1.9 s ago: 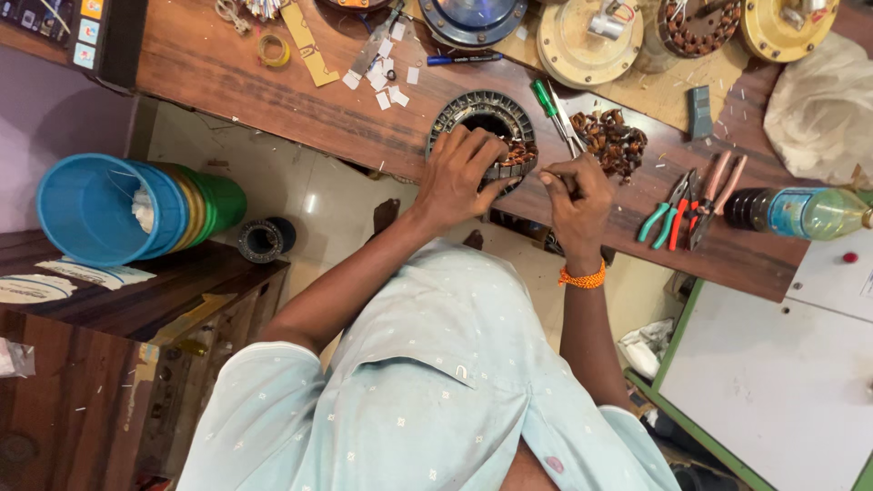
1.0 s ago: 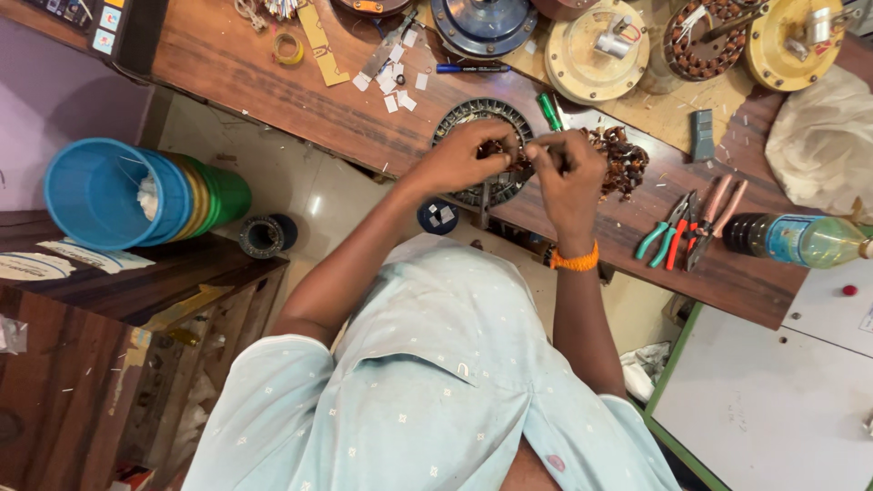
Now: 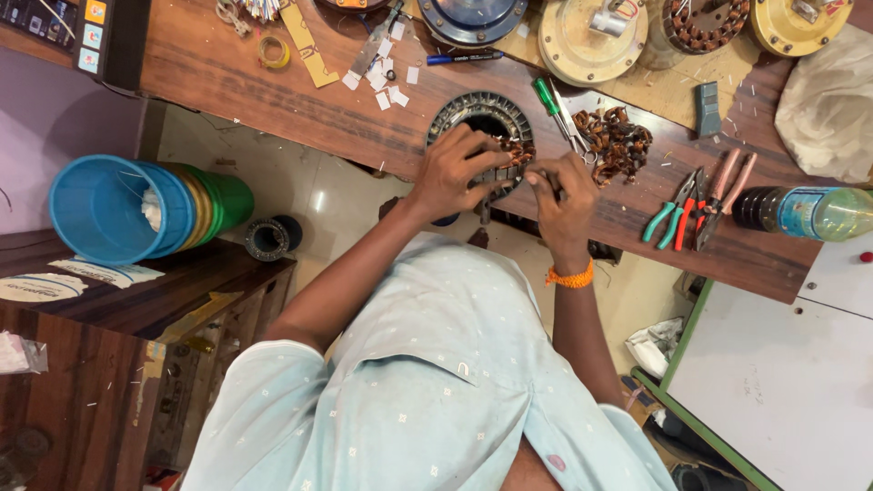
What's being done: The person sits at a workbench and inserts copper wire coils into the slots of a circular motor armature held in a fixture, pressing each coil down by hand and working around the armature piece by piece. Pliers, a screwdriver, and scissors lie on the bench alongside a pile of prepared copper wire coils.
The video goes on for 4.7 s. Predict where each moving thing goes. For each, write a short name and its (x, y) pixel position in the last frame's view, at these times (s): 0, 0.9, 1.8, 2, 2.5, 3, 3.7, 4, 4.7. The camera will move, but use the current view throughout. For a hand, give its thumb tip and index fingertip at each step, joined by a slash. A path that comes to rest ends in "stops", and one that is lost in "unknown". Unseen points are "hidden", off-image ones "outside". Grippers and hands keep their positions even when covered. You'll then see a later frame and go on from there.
slotted motor armature with shaft and copper coils: (494, 162) (488, 150) (485, 142) (485, 142) (489, 152) (495, 157) (490, 135) (494, 130) (505, 143)
left hand: (505, 184)/(506, 157) (499, 170)/(502, 141) (511, 138)/(498, 125) (514, 132)/(514, 121) (493, 151)/(498, 143) (510, 179)/(507, 151) (513, 149)/(505, 118) (509, 119)/(511, 110) (510, 165)/(506, 127)
right hand: (525, 170)/(533, 168) (520, 140)/(524, 135) (513, 127)/(512, 118) (511, 124)/(523, 116) (494, 174)/(503, 170) (522, 188)/(531, 184) (522, 110)/(528, 106) (530, 115)/(539, 109) (528, 172)/(529, 172)

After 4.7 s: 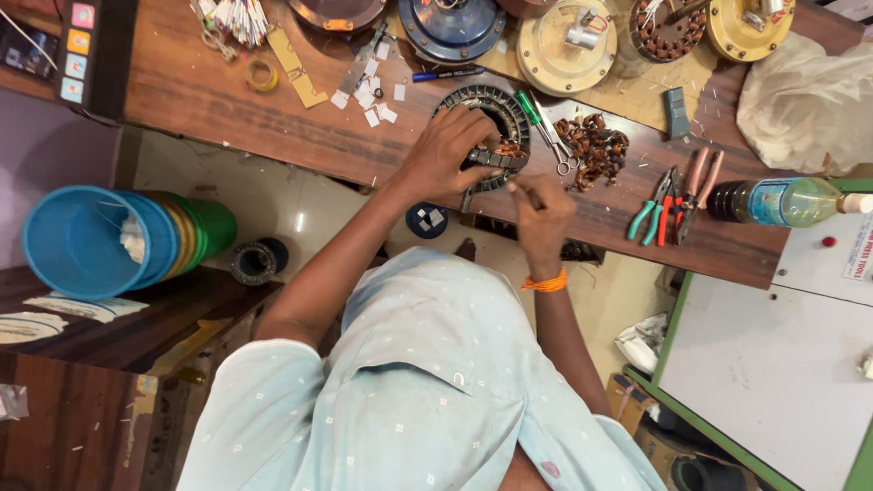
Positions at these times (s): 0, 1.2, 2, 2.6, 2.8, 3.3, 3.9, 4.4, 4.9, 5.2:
left hand: (494, 175)/(489, 139) (488, 150)/(497, 139) (490, 180)/(485, 147) (500, 167)/(491, 137) (501, 165)/(491, 139) (507, 155)/(484, 139) (482, 147)/(488, 140) (498, 175)/(497, 144) stops
right hand: (512, 181)/(513, 181) (488, 164)/(497, 159) (525, 177)/(531, 176) (523, 141)/(529, 144) (522, 141)/(527, 146) (506, 116)/(512, 115) (487, 166)/(498, 162) (521, 174)/(523, 172) (517, 148)/(523, 149) (517, 143)/(522, 143)

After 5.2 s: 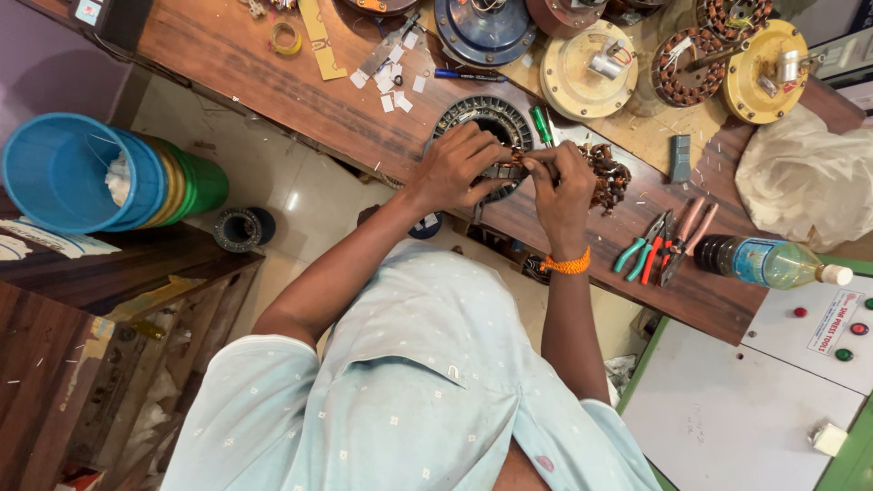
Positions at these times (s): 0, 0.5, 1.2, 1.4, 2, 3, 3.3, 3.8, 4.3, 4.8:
left hand: (499, 184)/(505, 155) (497, 184)/(503, 154) (500, 183)/(498, 157) (509, 172)/(499, 144) (489, 162)/(493, 156) (512, 187)/(502, 152) (503, 186)/(495, 160) (505, 183)/(493, 155) (499, 183)/(491, 150) (499, 158)/(505, 151)
right hand: (529, 158)/(533, 159) (527, 140)/(534, 139) (525, 138)/(527, 135) (512, 126)/(516, 123) (498, 180)/(506, 176) (513, 196)/(516, 198) (550, 179)/(555, 182) (534, 156)/(538, 148) (515, 137)/(520, 129) (507, 157)/(517, 156)

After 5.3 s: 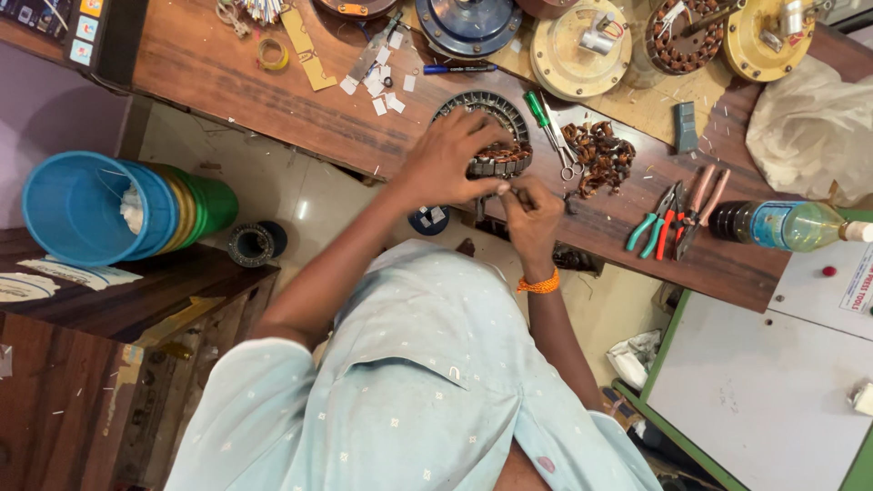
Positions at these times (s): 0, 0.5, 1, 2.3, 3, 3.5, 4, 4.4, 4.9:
slotted motor armature with shaft and copper coils: (491, 160) (491, 158) (489, 141) (488, 161) (487, 162) (488, 167) (483, 166) (485, 160) (486, 155)
left hand: (501, 185)/(501, 141) (503, 175)/(504, 148) (516, 132)/(510, 103) (490, 177)/(493, 153) (489, 189)/(502, 160) (491, 198)/(494, 163) (488, 186)/(501, 160) (495, 184)/(503, 148) (509, 145)/(507, 130)
right hand: (501, 184)/(508, 189) (531, 153)/(533, 150) (519, 109)/(527, 103) (484, 186)/(490, 185) (487, 185)/(490, 186) (493, 189)/(490, 185) (526, 172)/(527, 171) (517, 137)/(520, 132) (514, 121)/(527, 123)

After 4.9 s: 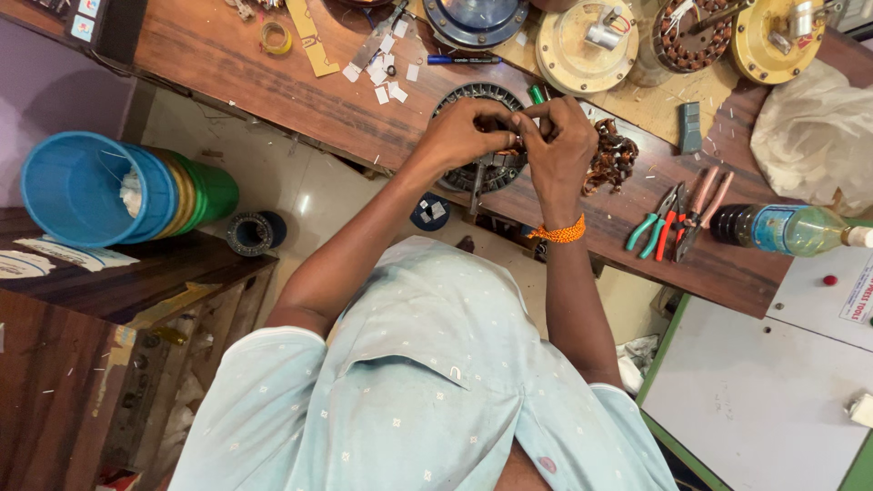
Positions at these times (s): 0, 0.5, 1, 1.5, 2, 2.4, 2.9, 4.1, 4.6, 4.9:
slotted motor armature with shaft and copper coils: (488, 150) (489, 152) (489, 159) (484, 156) (482, 157) (486, 162) stops
left hand: (512, 140)/(511, 125) (500, 152)/(509, 145) (504, 177)/(496, 145) (505, 165)/(488, 143) (480, 154)/(485, 150) (489, 168)/(489, 153) (496, 183)/(495, 154) (491, 173)/(486, 160) (492, 189)/(491, 162) (493, 186)/(490, 157)
right hand: (517, 115)/(531, 118) (491, 173)/(498, 173) (525, 176)/(529, 175) (512, 136)/(519, 133) (486, 166)/(498, 162) (486, 192)/(492, 196) (529, 182)/(532, 178) (485, 202)/(489, 202) (525, 189)/(528, 185) (517, 158)/(525, 154)

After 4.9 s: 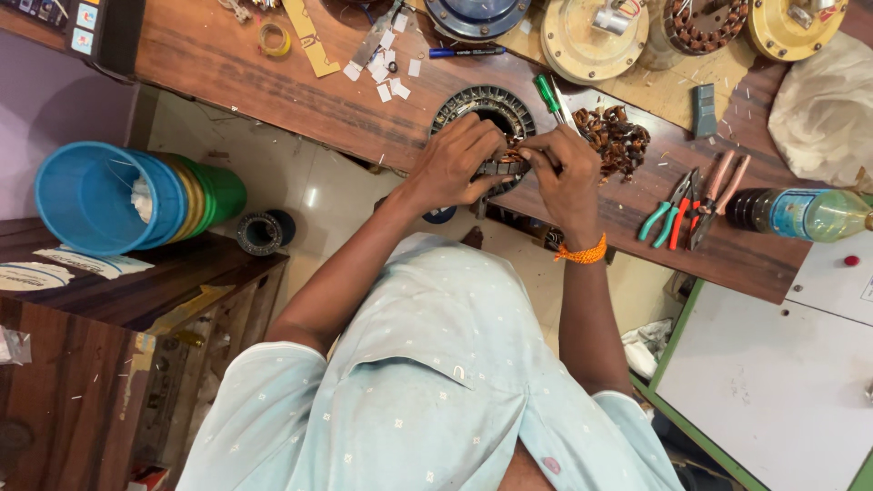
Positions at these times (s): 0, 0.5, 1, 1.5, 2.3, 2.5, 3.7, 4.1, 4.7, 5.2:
slotted motor armature with shaft and copper coils: (492, 160) (493, 157) (490, 146) (484, 164) (505, 135) (505, 134) (497, 139) (499, 142) stops
left hand: (500, 178)/(496, 150) (498, 176)/(490, 147) (507, 141)/(507, 127) (492, 170)/(501, 164) (497, 153)/(509, 123) (516, 154)/(514, 116) (502, 134)/(511, 127) (507, 144)/(507, 131) (499, 168)/(503, 136) (503, 165)/(506, 133)
right hand: (524, 149)/(531, 145) (528, 147)/(527, 140) (508, 130)/(523, 124) (492, 186)/(502, 185) (515, 167)/(521, 173) (534, 158)/(539, 156) (508, 154)/(517, 153) (503, 167)/(508, 164) (524, 168)/(524, 163) (534, 132)/(539, 127)

